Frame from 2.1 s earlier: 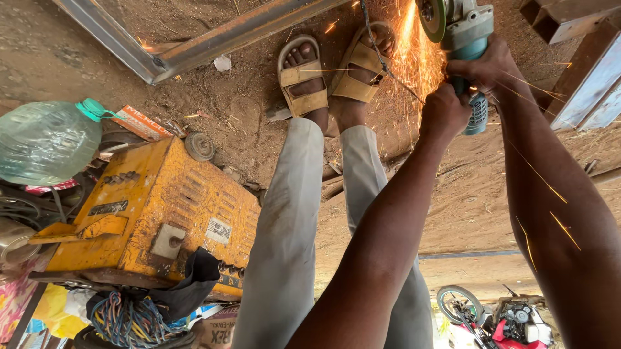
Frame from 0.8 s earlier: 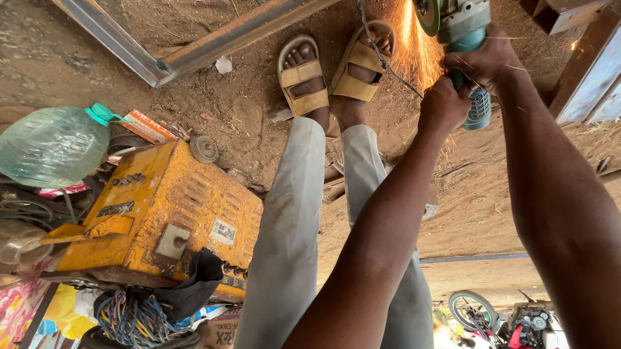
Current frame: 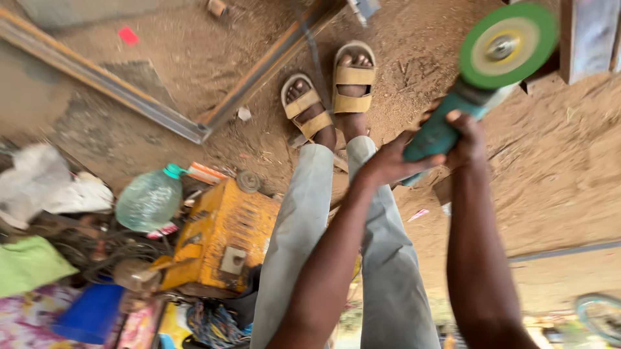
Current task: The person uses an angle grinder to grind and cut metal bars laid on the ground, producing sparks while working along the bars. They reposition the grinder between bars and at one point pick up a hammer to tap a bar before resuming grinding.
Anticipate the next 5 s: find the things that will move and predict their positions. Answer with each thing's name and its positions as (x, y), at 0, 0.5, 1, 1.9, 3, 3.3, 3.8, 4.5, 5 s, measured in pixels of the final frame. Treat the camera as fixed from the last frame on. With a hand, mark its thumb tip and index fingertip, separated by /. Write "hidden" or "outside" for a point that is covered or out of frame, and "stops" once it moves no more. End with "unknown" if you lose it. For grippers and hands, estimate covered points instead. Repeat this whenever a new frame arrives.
teal angle grinder with green disc: (466, 102) (426, 131) (409, 126) (395, 195) (417, 204) (427, 203) (420, 196) (422, 192) (425, 191)
wooden-handled hammer: (300, 142) (300, 142) (300, 142) (300, 142) (307, 140) (365, 88) (370, 85) (341, 103) (310, 116)
left hand: (440, 162)/(423, 136) (394, 201)/(383, 173) (380, 196)/(366, 167) (332, 206)/(321, 191) (317, 138)/(302, 134) (362, 104)/(348, 98) (376, 86)/(359, 83) (355, 81)/(343, 94) (297, 98)/(314, 102)
right hand: (452, 116)/(444, 94) (414, 145)/(409, 122) (399, 138)/(392, 118) (389, 199)/(376, 184) (407, 214)/(402, 195) (420, 209)/(413, 192) (411, 200)/(404, 186) (408, 196)/(402, 183) (413, 195)/(405, 183)

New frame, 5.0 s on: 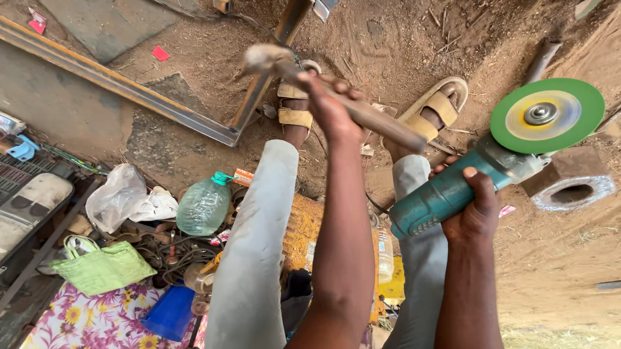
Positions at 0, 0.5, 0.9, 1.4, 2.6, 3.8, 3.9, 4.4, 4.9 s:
teal angle grinder with green disc: (488, 165) (486, 161) (484, 163) (486, 167) (494, 172) (500, 169) (502, 168) (505, 169) (505, 171)
wooden-handled hammer: (328, 94) (341, 87) (363, 75) (373, 30) (372, 29) outside (402, 4) outside (382, 26)
left hand: (309, 76)/(331, 79) (331, 56)/(347, 62) (377, 34)/(378, 53) outside/(385, 7) (381, 11)/(381, 29) outside outside (403, 2)/(386, 7) (380, 43)/(361, 43)
right hand: (470, 171)/(458, 160) (468, 168)/(456, 156) (468, 168)/(451, 159) (470, 171)/(456, 161) (475, 182)/(470, 164) (486, 178)/(473, 161) (485, 176)/(466, 164) (490, 177)/(467, 164) (493, 179)/(467, 165)

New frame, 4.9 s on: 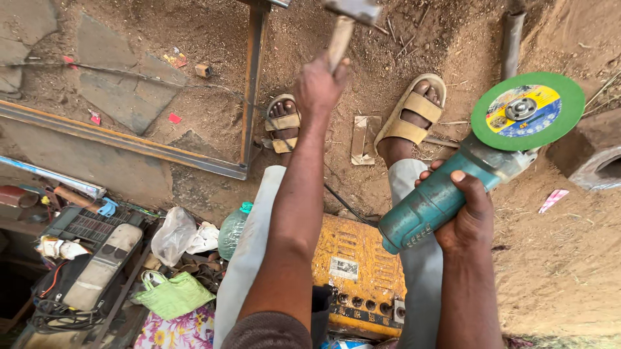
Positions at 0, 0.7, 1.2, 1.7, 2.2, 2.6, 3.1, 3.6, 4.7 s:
teal angle grinder with green disc: (474, 165) (472, 167) (468, 167) (462, 164) (471, 155) (473, 157) (470, 157) (463, 156) (235, 133)
wooden-handled hammer: (337, 50) (312, 68) (302, 60) (366, 56) (343, 37) (336, 54) (342, 50) (339, 61) (304, 59)
left hand: (342, 63)/(327, 68) (310, 81)/(299, 82) (306, 74)/(290, 61) outside/(350, 22) (328, 4)/(330, 30) (336, 34)/(329, 51) (338, 28)/(342, 47) (349, 56)/(345, 64) (264, 191)/(253, 175)
right hand: (457, 176)/(438, 164) (456, 177)/(433, 166) (451, 175)/(429, 166) (449, 170)/(431, 162) (456, 162)/(438, 155) (459, 163)/(442, 155) (455, 166)/(439, 159) (445, 164)/(432, 159) (308, 191)/(308, 161)

